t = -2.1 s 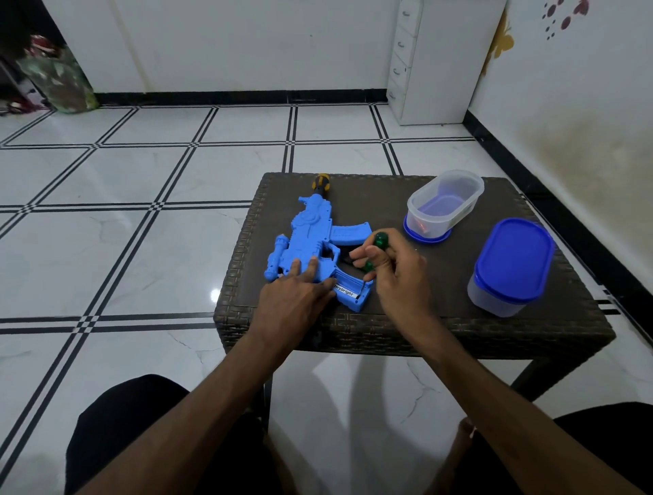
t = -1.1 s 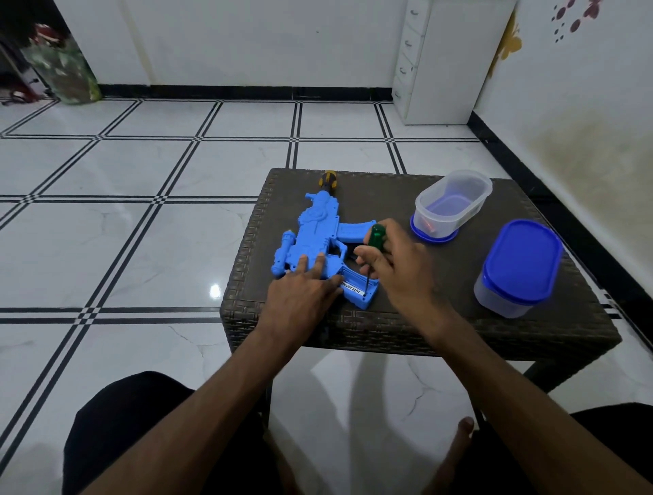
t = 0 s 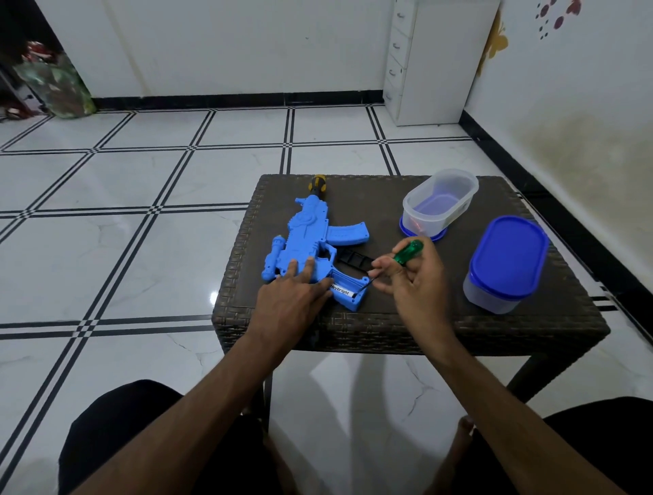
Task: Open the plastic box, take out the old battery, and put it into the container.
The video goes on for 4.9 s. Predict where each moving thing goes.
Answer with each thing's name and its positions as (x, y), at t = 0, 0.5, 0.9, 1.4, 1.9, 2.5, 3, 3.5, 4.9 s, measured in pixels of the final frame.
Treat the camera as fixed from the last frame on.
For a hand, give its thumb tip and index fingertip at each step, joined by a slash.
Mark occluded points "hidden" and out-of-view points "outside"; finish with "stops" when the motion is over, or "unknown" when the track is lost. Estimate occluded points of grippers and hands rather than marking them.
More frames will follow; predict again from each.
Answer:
blue toy gun: (308, 241) (308, 241) (308, 241) (308, 241) (308, 241) (311, 242) (338, 212) (310, 243) (304, 246)
green-handled screwdriver: (396, 261) (361, 253) (370, 255) (361, 236) (414, 203) (422, 187) (371, 255) (381, 245) (333, 233)
white battery: (344, 291) (344, 291) (334, 279) (336, 281) (384, 230) (404, 219) (419, 210) stops
left hand: (331, 289)/(332, 272) (331, 290)/(331, 274) (330, 288)/(330, 276) (331, 287)/(331, 275) (327, 288)/(321, 268) (316, 287)/(294, 238) (307, 272)/(313, 226) (304, 288)/(292, 243) (343, 306)/(322, 286)
right hand: (384, 256)/(393, 253) (352, 254)/(356, 247) (358, 255)/(366, 250) (342, 257)/(355, 245) (386, 220)/(402, 213) (409, 198)/(419, 192) (352, 263)/(365, 267) (378, 222)/(366, 237) (328, 216)/(329, 229)

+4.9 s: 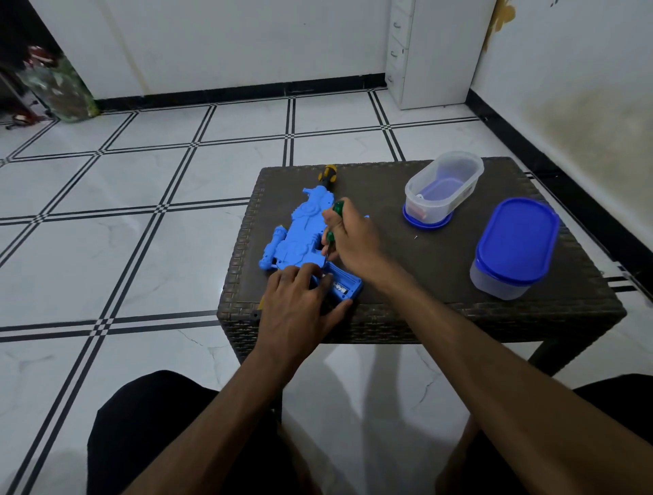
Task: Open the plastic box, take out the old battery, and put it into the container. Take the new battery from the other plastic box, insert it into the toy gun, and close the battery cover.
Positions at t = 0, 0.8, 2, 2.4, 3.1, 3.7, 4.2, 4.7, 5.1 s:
blue toy gun: (304, 239) (308, 233) (304, 224) stops
green-handled screwdriver: (333, 225) (377, 235) (439, 158) (433, 177) (442, 165) (409, 257) stops
white battery: (339, 289) (339, 289) (432, 190) hidden hidden (437, 189) stops
clear oval plastic container: (443, 188) (443, 188) (443, 188) (443, 188) (443, 188) (443, 188) (450, 170) (481, 160) (464, 167)
blue oval lid: (428, 218) (428, 218) (428, 218) (428, 218) (428, 218) (428, 218) (438, 212) (437, 185) (401, 161)
left hand: (346, 298)/(325, 278) (319, 297)/(322, 254) (315, 289)/(307, 268) (312, 285)/(310, 272) (314, 266)/(309, 248) (363, 231)/(369, 229) (424, 219)/(421, 210) (431, 215)/(421, 206) (371, 174)/(365, 178)
right hand: (327, 207)/(329, 220) (362, 211)/(362, 224) (440, 184)/(440, 168) (428, 200)/(434, 185) (435, 171)/(432, 179) (384, 226)/(397, 219) (438, 198)/(449, 187) (480, 172)/(490, 169) (462, 184)/(473, 179)

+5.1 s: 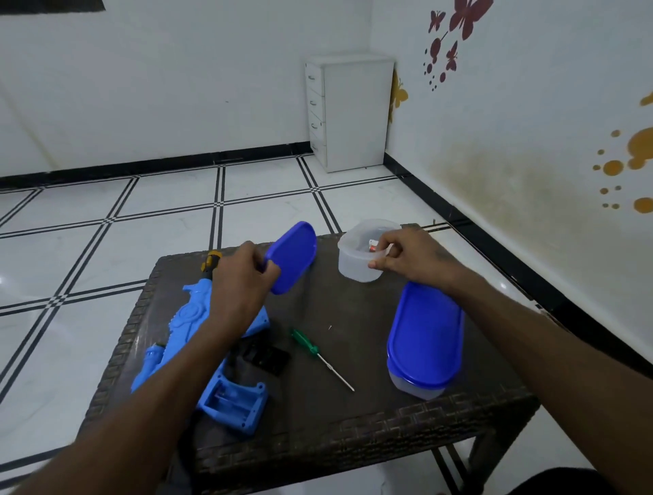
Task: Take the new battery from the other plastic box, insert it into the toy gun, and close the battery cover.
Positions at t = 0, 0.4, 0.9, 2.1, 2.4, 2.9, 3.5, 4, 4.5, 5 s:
clear oval plastic container: (364, 250) (364, 261) (362, 278) (362, 278) (361, 279) (361, 278) (365, 276) (386, 258) stops
blue oval lid: (290, 257) (326, 223) (364, 240) (363, 252) (363, 254) (362, 253) (367, 252) (387, 240) stops
clear oval plastic container: (419, 378) (419, 378) (419, 378) (419, 378) (419, 378) (419, 378) (419, 378) (419, 378) (421, 370) (386, 354)
blue oval lid: (426, 333) (426, 333) (426, 333) (426, 333) (426, 333) (426, 333) (426, 333) (426, 333) (424, 337) (386, 334)
left hand: (270, 265)/(262, 270) (285, 229)/(287, 225) (337, 255)/(337, 253) (345, 261)/(340, 261) (361, 228)/(353, 236) (358, 229)/(346, 244) (345, 267)/(338, 272) (392, 263)/(381, 269) (344, 306)/(346, 311) (312, 326)/(319, 335)
right hand: (368, 264)/(378, 258) (376, 220)/(383, 224) (387, 227)/(392, 216) (391, 238)/(389, 221) (393, 237)/(387, 218) (389, 235)/(387, 216) (370, 266)/(387, 258) (410, 244)/(412, 248) (445, 342)/(390, 310) (394, 367)/(366, 315)

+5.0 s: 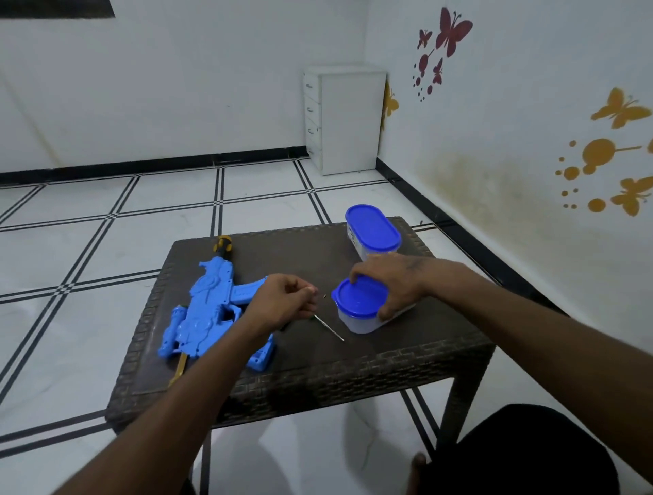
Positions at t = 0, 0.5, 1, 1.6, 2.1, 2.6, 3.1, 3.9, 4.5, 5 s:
clear oval plastic container: (369, 312) (387, 309) (377, 313) (392, 314) (394, 303) (402, 293) (397, 292) (441, 289) (402, 294) (394, 299)
blue oval lid: (369, 294) (389, 289) (376, 288) (395, 286) (398, 277) (399, 273) (393, 245) (376, 292) (390, 331) (390, 331)
left hand: (311, 289)/(316, 296) (334, 303)/(338, 310) (384, 305)/(366, 299) (372, 295)/(382, 297) (412, 300)/(373, 269) (407, 301)/(370, 255) (393, 259)/(386, 256) (354, 291)/(366, 279) (358, 260)/(370, 290) (322, 278)/(332, 284)
right hand: (376, 320)/(354, 283) (344, 286)/(361, 249) (351, 268)/(382, 261) (391, 272)/(410, 263) (399, 263)/(427, 268) (403, 260)/(432, 257) (430, 252)/(431, 259) (468, 264)/(463, 279) (422, 269)/(414, 277) (400, 271)/(392, 265)

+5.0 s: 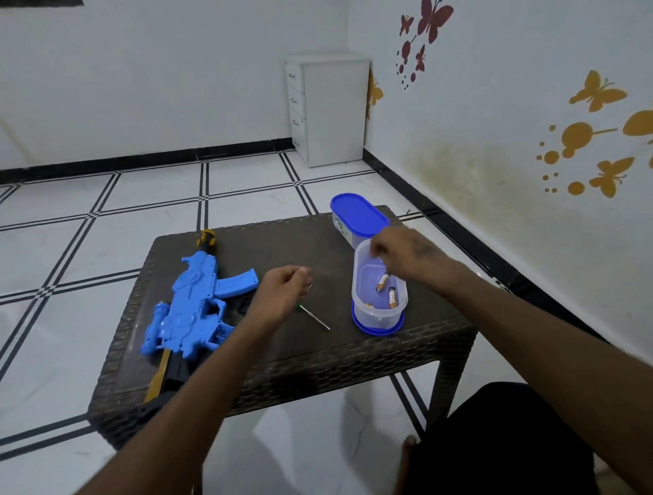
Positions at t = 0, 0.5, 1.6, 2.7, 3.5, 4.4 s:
black and copper battery: (383, 283) (360, 288) (148, 372) (154, 353) (162, 339) (170, 355)
left hand: (305, 267)/(315, 273) (234, 304)/(242, 303) (206, 337)/(198, 312) stops
right hand: (383, 258)/(375, 253) (376, 280)/(378, 277) (240, 345)/(232, 334) (240, 326)/(230, 317) (232, 320)/(223, 314) (234, 343)/(223, 342)

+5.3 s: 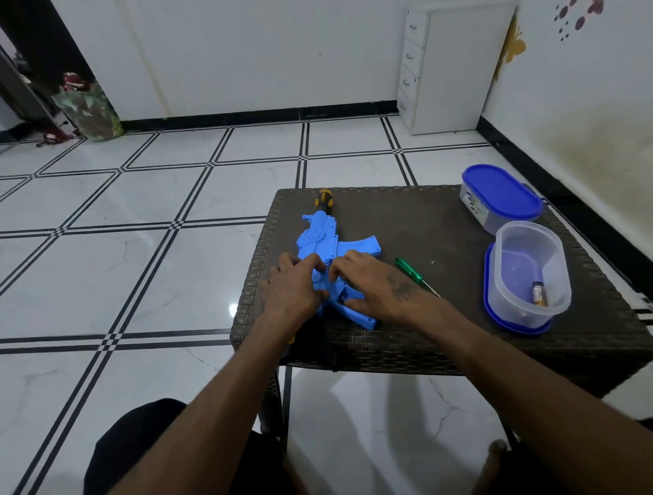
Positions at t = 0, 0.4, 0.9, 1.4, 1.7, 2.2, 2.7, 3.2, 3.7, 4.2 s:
black and copper battery: (539, 294) (539, 294) (539, 294) (488, 255) (456, 231) (384, 272) (358, 304) (359, 307) stops
right hand: (345, 301)/(334, 279) (377, 275)/(372, 269) (531, 268)/(536, 263) (521, 264)/(522, 263) (452, 232)/(449, 215) (379, 284)/(375, 256) (359, 307)/(349, 298) (369, 307)/(347, 307) (424, 266)/(404, 272) (512, 294)/(514, 288)

